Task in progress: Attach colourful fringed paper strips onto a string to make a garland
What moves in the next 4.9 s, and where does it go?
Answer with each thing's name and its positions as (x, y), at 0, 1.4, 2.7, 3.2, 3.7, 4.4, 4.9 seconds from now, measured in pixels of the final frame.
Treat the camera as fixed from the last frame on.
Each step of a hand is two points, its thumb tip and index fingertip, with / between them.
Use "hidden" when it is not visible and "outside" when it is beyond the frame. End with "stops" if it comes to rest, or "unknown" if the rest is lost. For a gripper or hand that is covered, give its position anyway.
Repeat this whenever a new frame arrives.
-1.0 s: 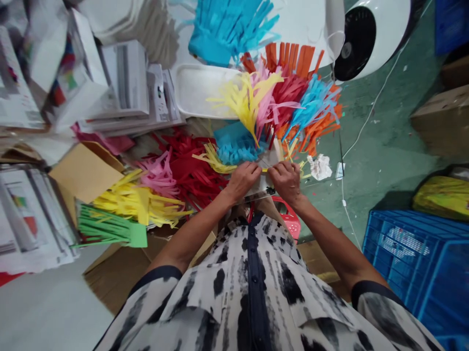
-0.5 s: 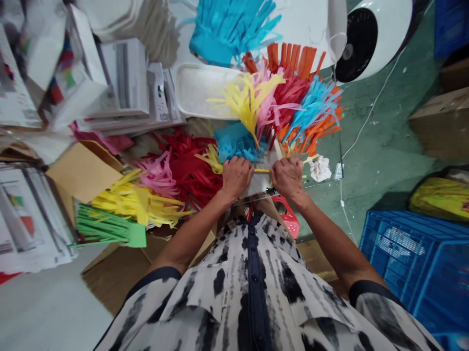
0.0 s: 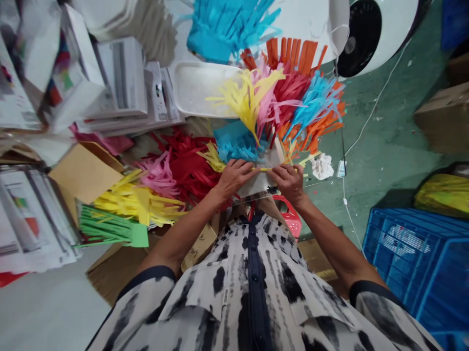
yellow fringed paper strip: (263, 170) (268, 190) (185, 196) (163, 205) (174, 195) (188, 202) (191, 185)
left hand: (250, 175)/(257, 171) (265, 195)/(266, 193) (168, 169)/(181, 165) (137, 175)/(152, 178) (161, 159)/(172, 161) (178, 164)/(188, 163) (190, 173)/(198, 170)
right hand: (274, 174)/(266, 173) (277, 192)/(271, 191) (176, 162)/(179, 151) (226, 141)/(212, 140) (197, 95)/(201, 100) (178, 147)/(178, 147) (202, 164)/(196, 168)

